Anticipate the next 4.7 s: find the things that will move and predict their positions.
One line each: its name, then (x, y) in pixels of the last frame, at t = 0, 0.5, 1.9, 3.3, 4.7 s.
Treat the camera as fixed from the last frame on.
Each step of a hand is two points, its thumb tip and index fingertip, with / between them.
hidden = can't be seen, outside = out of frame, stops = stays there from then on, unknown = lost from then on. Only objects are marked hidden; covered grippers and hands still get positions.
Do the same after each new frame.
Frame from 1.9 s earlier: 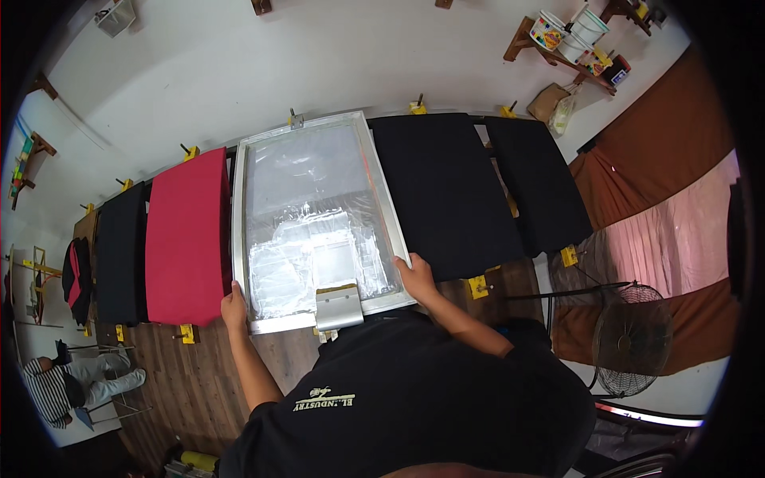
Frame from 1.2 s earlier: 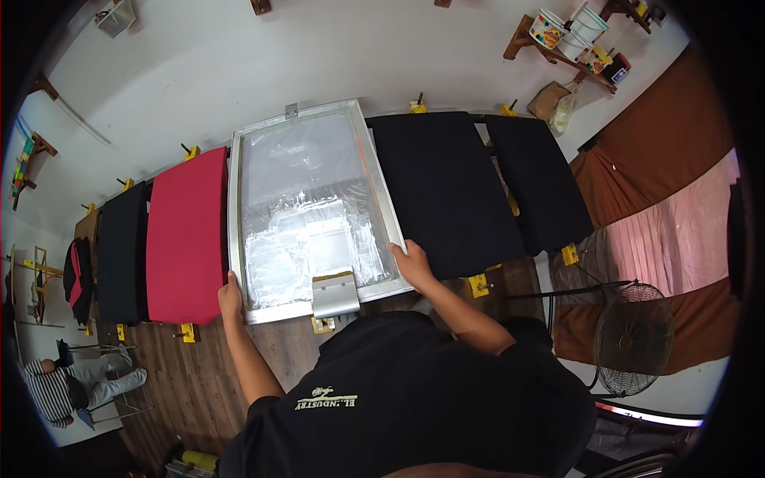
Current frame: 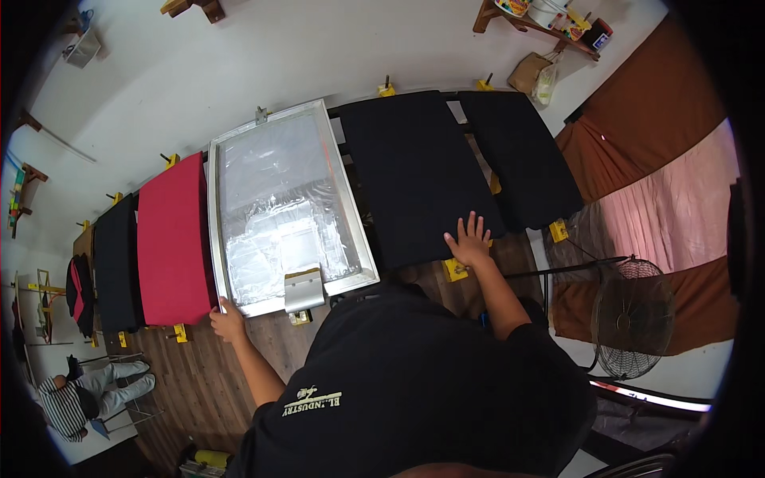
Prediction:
left hand: (223, 296)/(213, 311) (235, 307)/(248, 311) (344, 323)/(336, 322) (281, 325)/(294, 323) (307, 310)/(316, 309)
right hand: (446, 234)/(461, 218) (437, 253)/(433, 238) (452, 256)/(446, 235) (633, 357)/(519, 312) outside

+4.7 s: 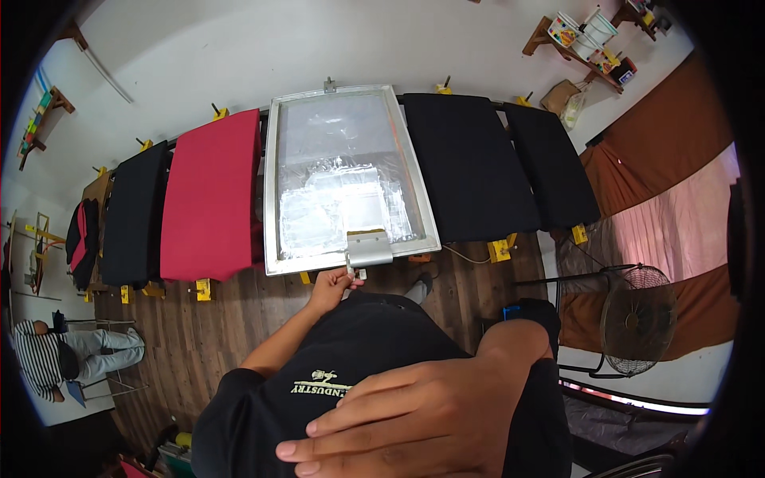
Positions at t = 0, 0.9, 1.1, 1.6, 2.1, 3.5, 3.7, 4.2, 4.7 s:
metal-handled squeegee: (368, 249) (368, 249) (368, 249) (364, 243) (357, 210) (365, 228) (367, 222) (367, 236) (364, 200)
left hand: (353, 274)/(360, 275) (347, 275)/(346, 274) (345, 279)/(332, 279) (363, 265)/(355, 249) (353, 222)/(345, 216) (354, 232)/(353, 231) (356, 229)/(355, 227) (356, 241)/(355, 239) (353, 207)/(351, 206)
right hand: outside (402, 277)/(412, 253) (392, 271)/(400, 245) (378, 259)/(372, 246) (364, 223)/(365, 211) (375, 233)/(370, 227) (378, 230)/(376, 225) (378, 238)/(375, 234) (372, 206)/(372, 203)

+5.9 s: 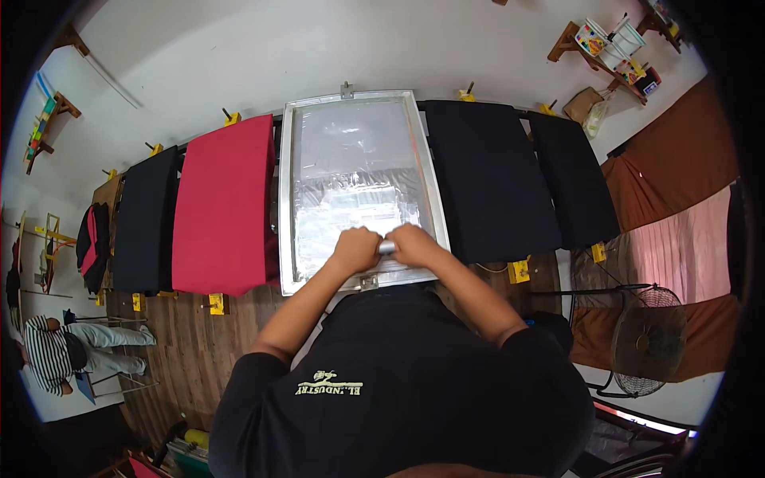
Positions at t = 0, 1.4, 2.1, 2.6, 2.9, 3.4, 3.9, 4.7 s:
metal-handled squeegee: (386, 247) (385, 233) (386, 205) (390, 260) (388, 213) (386, 256) (384, 255) (386, 250)
left hand: (376, 250)/(373, 248) (372, 237)/(371, 235) (374, 211)/(372, 210) (377, 266)/(375, 263) (377, 217)/(374, 214) (375, 264)/(373, 261) (372, 254)/(374, 250) (372, 255)/(371, 252)
right hand: (396, 252)/(395, 247) (394, 238)/(394, 233) (392, 212)/(391, 208) (398, 265)/(399, 259) (395, 222)/(394, 217) (396, 263)/(397, 258) (394, 252)/(389, 246) (394, 255)/(392, 248)

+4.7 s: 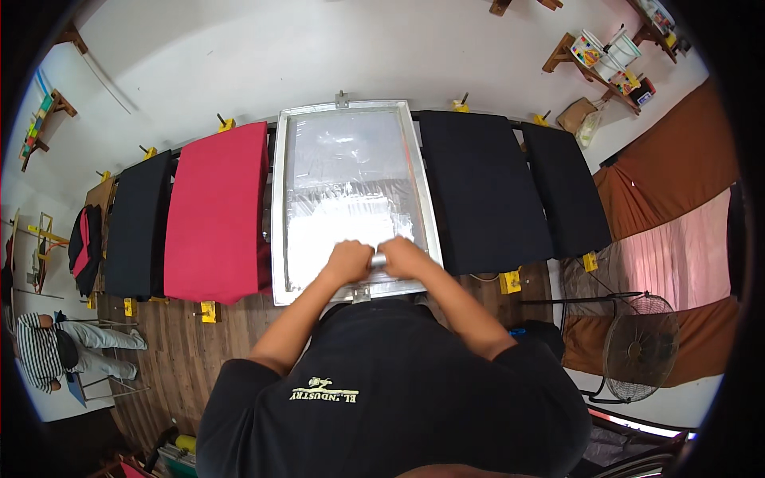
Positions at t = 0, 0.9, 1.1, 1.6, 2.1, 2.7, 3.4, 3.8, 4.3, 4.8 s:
metal-handled squeegee: (378, 261) (378, 262) (377, 258) (380, 269) (374, 214) (374, 238) (377, 232) (377, 262) (376, 223) (377, 265)
left hand: (364, 265)/(363, 262) (364, 263)/(364, 262) (364, 267)/(363, 262) (367, 268)/(368, 266) (362, 222)/(360, 217) (363, 243)/(362, 239) (365, 239)/(363, 234) (363, 266)/(362, 263) (365, 230)/(362, 227) (364, 269)/(363, 267)
right hand: (386, 266)/(384, 259) (388, 263)/(385, 257) (386, 268)/(385, 261) (390, 268)/(385, 260) (383, 222)/(381, 217) (383, 243)/(383, 239) (384, 238)/(384, 233) (386, 266)/(385, 259) (383, 229)/(382, 223) (384, 270)/(384, 264)

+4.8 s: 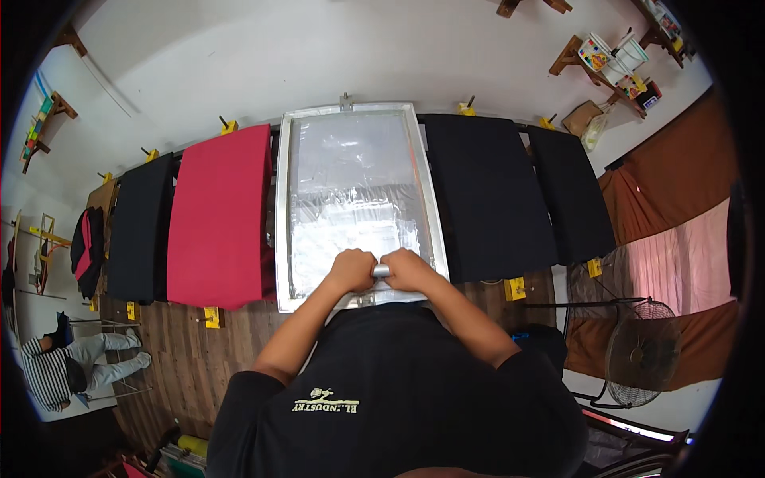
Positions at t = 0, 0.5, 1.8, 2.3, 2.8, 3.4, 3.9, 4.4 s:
aluminium screen printing frame: (355, 200) (355, 200) (355, 200) (355, 200) (355, 200) (375, 199) (364, 197) (354, 197)
metal-handled squeegee: (381, 271) (379, 275) (376, 267) (381, 288) (376, 304) (393, 309) stops
left hand: (368, 276)/(367, 274) (365, 275)/(366, 272) (363, 270)/(364, 267) (370, 290)/(371, 283) (373, 320)/(363, 284) (373, 306)/(384, 314) (369, 308)/(380, 314) (366, 305)/(372, 312)
right hand: (388, 277)/(388, 270) (391, 276)/(388, 271) (389, 269)/(388, 264) (390, 289)/(387, 278) (386, 318)/(394, 281) (486, 351)/(489, 349) (512, 300)/(506, 304) (523, 239)/(511, 250)

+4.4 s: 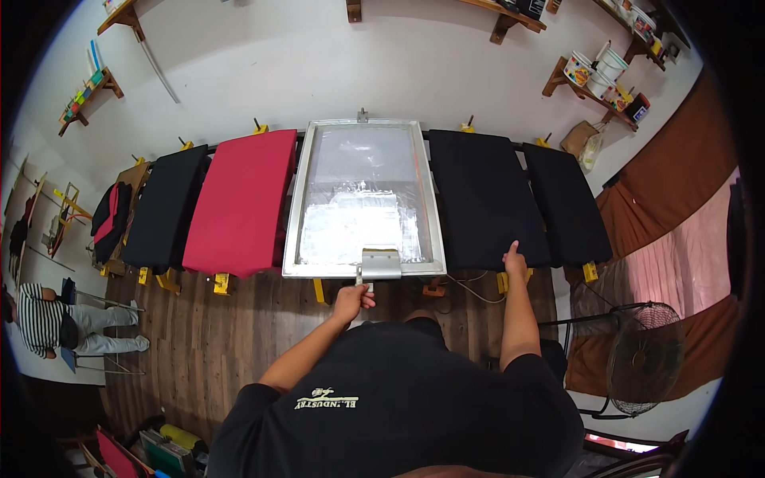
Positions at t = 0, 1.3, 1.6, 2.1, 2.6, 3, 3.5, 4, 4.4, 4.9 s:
left hand: (366, 284)/(371, 293) (364, 284)/(370, 295) (364, 284)/(371, 293) (371, 292)/(371, 288) (372, 295)/(373, 287) (365, 288)/(373, 288) (353, 273)/(368, 286) (356, 269)/(371, 284) (361, 270)/(377, 288) (366, 270)/(375, 288)
right hand: (515, 238)/(505, 251) (509, 255)/(514, 265) (509, 255)/(516, 263) (510, 255)/(525, 256) stops

